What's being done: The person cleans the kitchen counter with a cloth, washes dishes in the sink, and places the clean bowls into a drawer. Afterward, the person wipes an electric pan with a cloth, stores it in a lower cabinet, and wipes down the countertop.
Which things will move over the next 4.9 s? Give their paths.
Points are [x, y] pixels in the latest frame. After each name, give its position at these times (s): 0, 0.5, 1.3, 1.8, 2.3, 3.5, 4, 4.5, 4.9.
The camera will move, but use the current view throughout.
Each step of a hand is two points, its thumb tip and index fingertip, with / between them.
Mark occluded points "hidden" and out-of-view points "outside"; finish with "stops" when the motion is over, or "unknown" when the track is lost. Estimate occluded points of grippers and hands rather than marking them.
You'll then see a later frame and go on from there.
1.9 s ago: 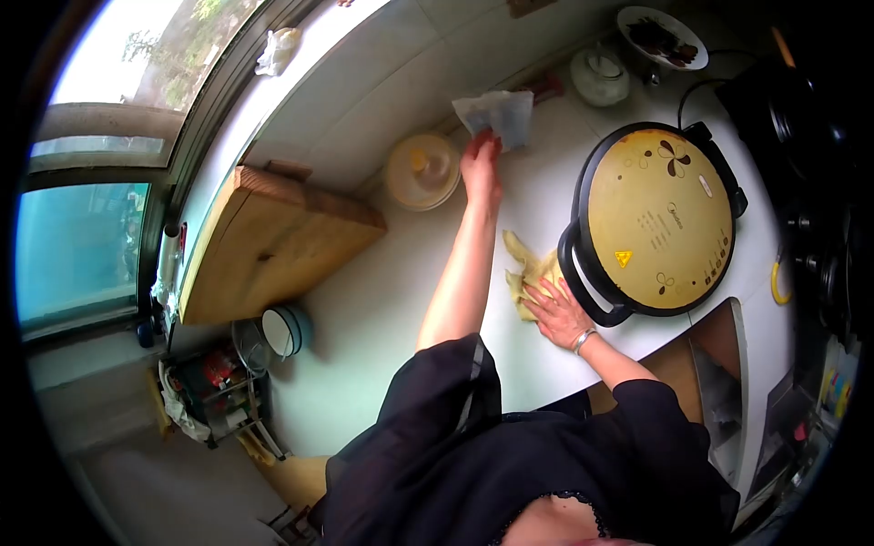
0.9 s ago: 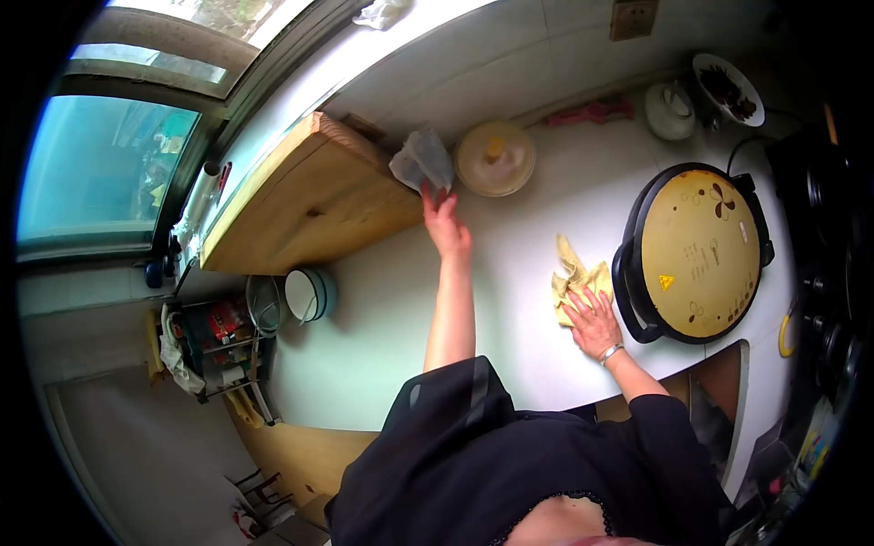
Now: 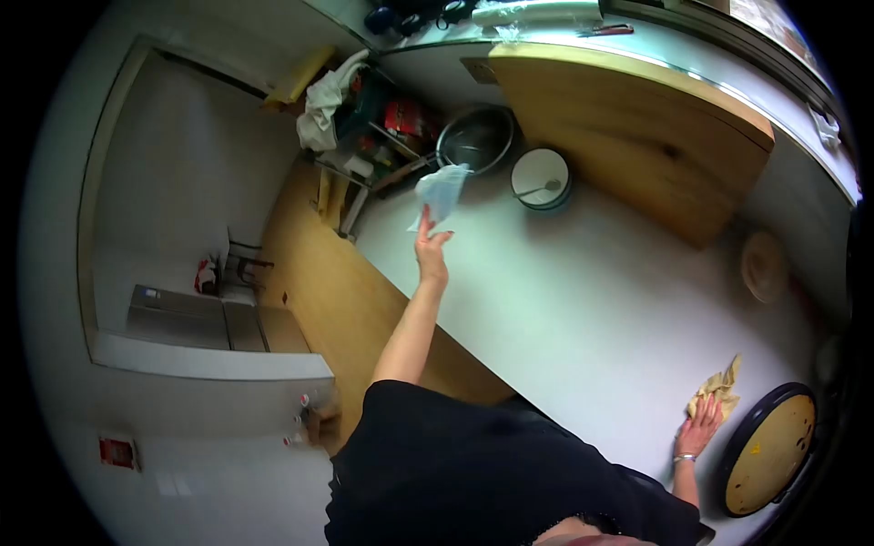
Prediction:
translucent plastic bag: [440, 194] [409, 102] [429, 120] [442, 126] [442, 126] hidden hidden hidden hidden
yellow cleaning cloth: [714, 393] [714, 401] [683, 380] [748, 352] [722, 388] [794, 287] [818, 316] [782, 355] [714, 419]
pink peeler: [808, 304] [808, 304] [808, 304] [808, 304] [811, 310] [674, 339] [675, 338] [676, 337] [677, 331]
left hand: [449, 233]/[430, 203] [417, 117]/[412, 114] [445, 121]/[430, 120] [719, 291]/[744, 290] [799, 304]/[803, 299] [661, 334]/[662, 319] stops
right hand: [693, 421]/[705, 398] [686, 420]/[699, 394] [650, 393]/[662, 369] [729, 358]/[745, 341] [705, 420]/[722, 403] [785, 286]/[792, 277] [811, 295]/[826, 307] [778, 329]/[792, 342] [707, 411]/[730, 413]

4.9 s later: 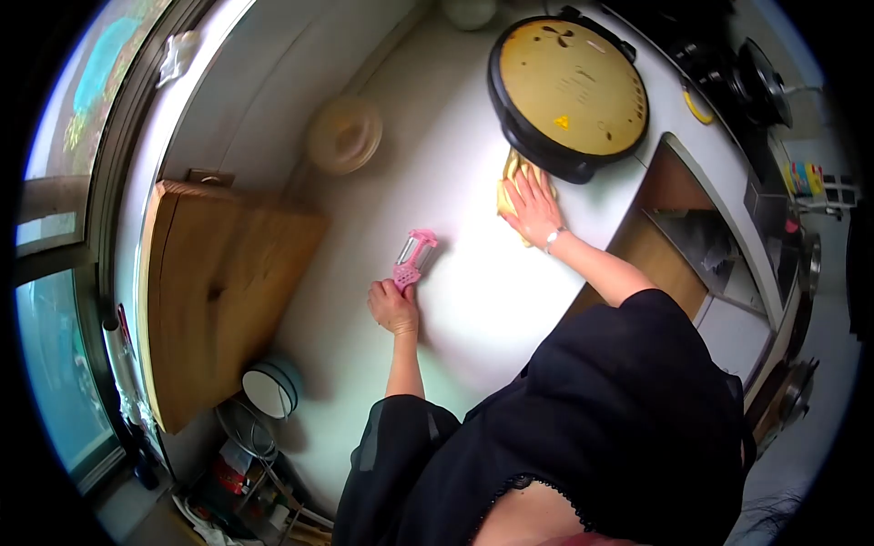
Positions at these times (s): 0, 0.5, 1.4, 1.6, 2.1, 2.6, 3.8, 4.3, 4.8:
yellow cleaning cloth: [520, 188] [556, 215] [566, 213] [566, 213] [566, 213] [566, 213] hidden hidden hidden
pink peeler: [411, 259] [393, 258] [792, 316] [806, 301] [848, 252] [834, 206] [810, 236] hidden hidden
left hand: [409, 285]/[395, 286] [408, 285]/[400, 282] [779, 324]/[787, 315] [792, 307]/[801, 289] [754, 246]/[752, 200] [750, 243]/[749, 196] stops
right hand: [506, 211]/[511, 177] [577, 255]/[573, 223] [788, 320]/[786, 314] [805, 303]/[803, 298] [845, 256]/[845, 253] [833, 208]/[835, 201] [815, 243]/[813, 246] [803, 222]/[799, 226] [823, 203]/[822, 203]

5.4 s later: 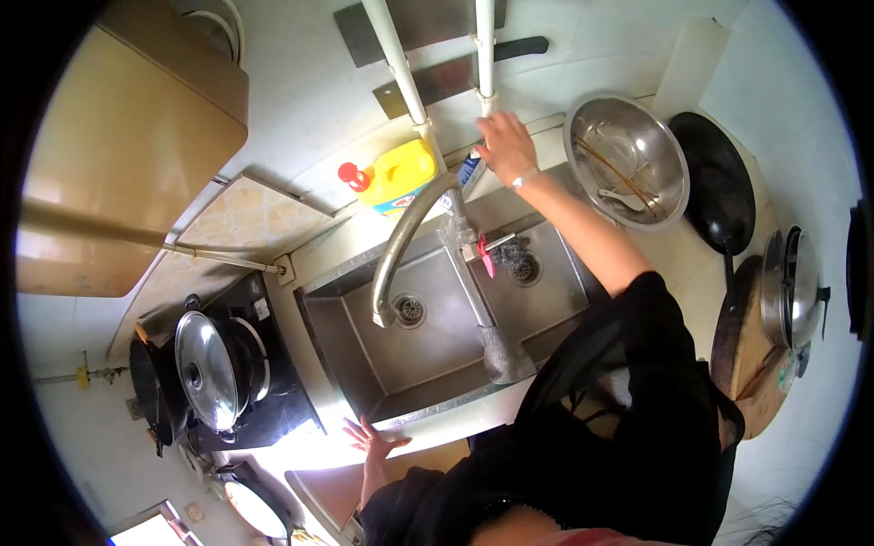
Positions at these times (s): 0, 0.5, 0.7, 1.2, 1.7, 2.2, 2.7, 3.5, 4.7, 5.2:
pink peeler: hidden hidden hidden [467, 136] [484, 123] [469, 133] [461, 122] [466, 113] hidden hidden
white and blue carton: [471, 169] [474, 174] [471, 166] [453, 174] [468, 160] [466, 158] [460, 154] [464, 150] [464, 150] hidden
pair of wooden chopsticks: [613, 173] [613, 173] [613, 173] [613, 173] [613, 173] [613, 173] [613, 173] [613, 173] hidden outside
right hand: [477, 143]/[482, 128] [461, 162]/[473, 171] [463, 166]/[467, 167] [457, 175]/[462, 169] [476, 165]/[474, 149] [472, 156]/[469, 144] [469, 156]/[477, 144] [544, 153]/[544, 150] [658, 174]/[650, 152] outside

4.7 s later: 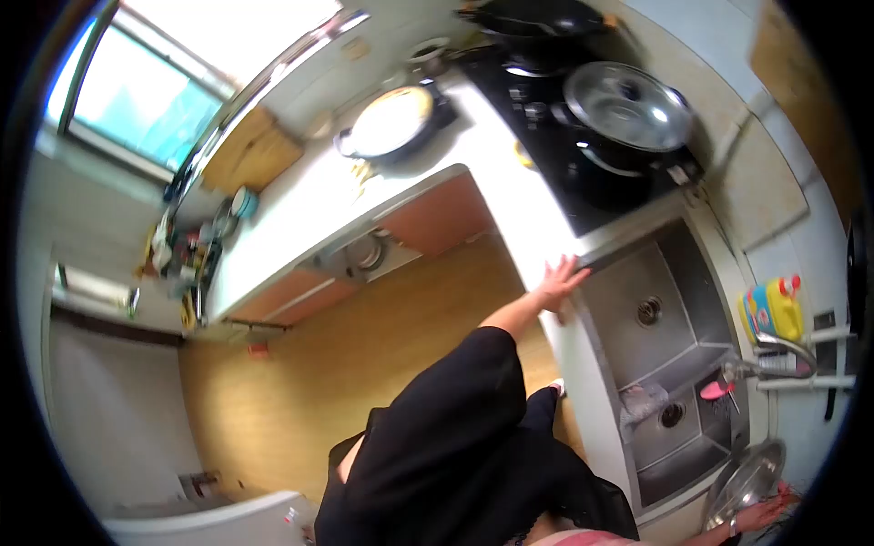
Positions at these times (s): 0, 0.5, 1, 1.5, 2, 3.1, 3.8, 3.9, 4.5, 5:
pair of wooden chopsticks: hidden [325, 331] [205, 371] [161, 353] [113, 295] hidden hidden hidden hidden hidden
dish rack drawer: [285, 293] [285, 293] [285, 293] hidden hidden hidden hidden hidden [292, 339] [303, 368]
left hand: [560, 324]/[583, 270] [299, 353]/[281, 329] [226, 346]/[225, 341] [164, 356]/[166, 355] [122, 296]/[122, 297] [190, 304]/[191, 304] [245, 311]/[247, 309] [244, 311]/[247, 309] [242, 335]/[246, 338] [248, 358]/[252, 361]
right hand: [778, 499]/[786, 491] [338, 342]/[339, 338] [215, 337]/[211, 336] [229, 257]/[225, 256] [223, 253]/[222, 250] [258, 306]/[262, 307] [280, 286]/[283, 285] [279, 286]/[283, 285] [273, 309]/[278, 315] [286, 339]/[288, 348]

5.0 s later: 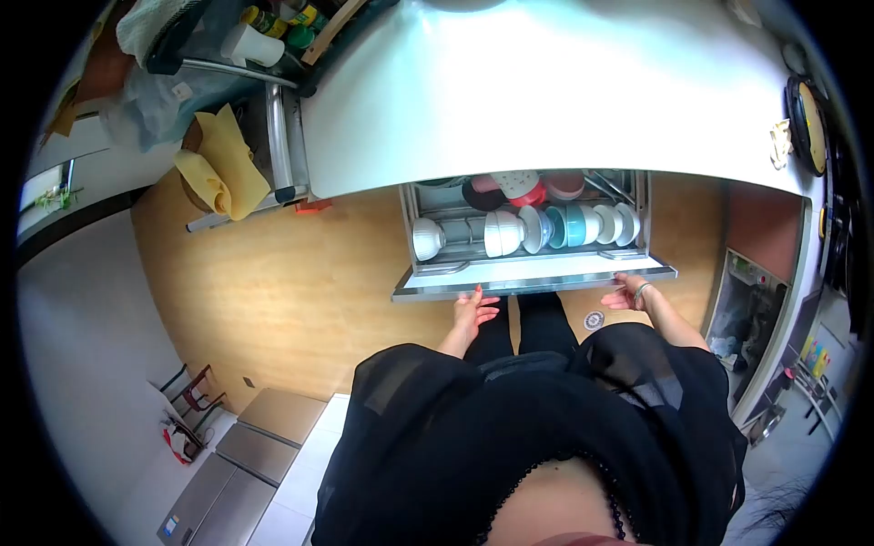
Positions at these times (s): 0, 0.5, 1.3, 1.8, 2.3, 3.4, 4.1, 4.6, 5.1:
blue bowl with white interior: outside outside outside outside outside [604, 33] [532, 113] [537, 105] [534, 92]
stacked blue bowls with white interiors: outside outside outside outside outside [633, 19] [539, 104] [542, 97] [575, 87]
metal spoon: hidden hidden hidden hidden hidden [635, 46] [533, 120] [533, 98] [590, 94]
left hand: [478, 288]/[481, 291] [477, 290]/[483, 302] [461, 295]/[462, 311] [470, 263]/[470, 259] [493, 255]/[480, 241] [463, 260]/[460, 250] [510, 123]/[491, 109] [514, 122]/[498, 99] [541, 119]/[518, 95]
right hand: [618, 272]/[610, 284] [627, 285]/[624, 287] [650, 250]/[644, 248] [637, 254]/[633, 254] [679, 58]/[671, 56] [655, 53]/[653, 56] [579, 125]/[565, 122] [581, 96]/[583, 81] [623, 95]/[611, 74]

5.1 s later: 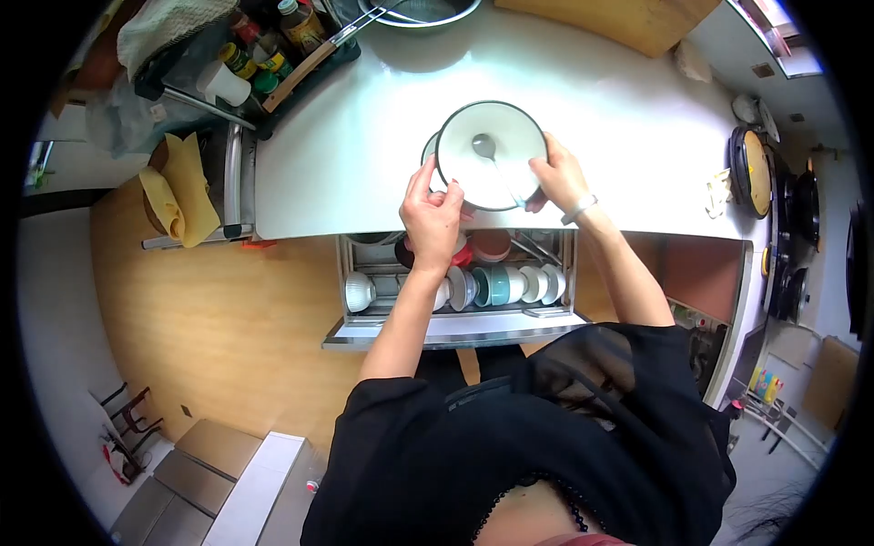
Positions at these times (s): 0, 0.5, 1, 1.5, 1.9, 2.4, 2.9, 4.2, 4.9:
blue bowl with white interior: [451, 161] [475, 160] [466, 165] [487, 150] [581, 190] [389, 305] [378, 293] [383, 289] hidden
stacked blue bowls with white interiors: [492, 156] [536, 205] [574, 200] [578, 210] [572, 214] [566, 219] [562, 240] [638, 329] [733, 353]
metal spoon: [496, 165] [536, 218] [572, 211] [578, 220] [571, 224] [564, 228] [564, 246] hidden [719, 345]
left hand: [455, 186]/[438, 162] [497, 241]/[478, 209] [445, 192]/[426, 190] [465, 177]/[445, 144] [546, 218]/[589, 172] [376, 328]/[389, 309] [368, 311]/[384, 294] [367, 288]/[384, 292] [713, 354]/[717, 339]
right hand: [538, 162]/[530, 142] [579, 212]/[565, 199] [604, 217]/[597, 200] [610, 226]/[603, 208] [574, 205]/[566, 191] [598, 230]/[590, 212] [597, 247]/[591, 230] [649, 343]/[650, 324] [730, 371]/[728, 363]

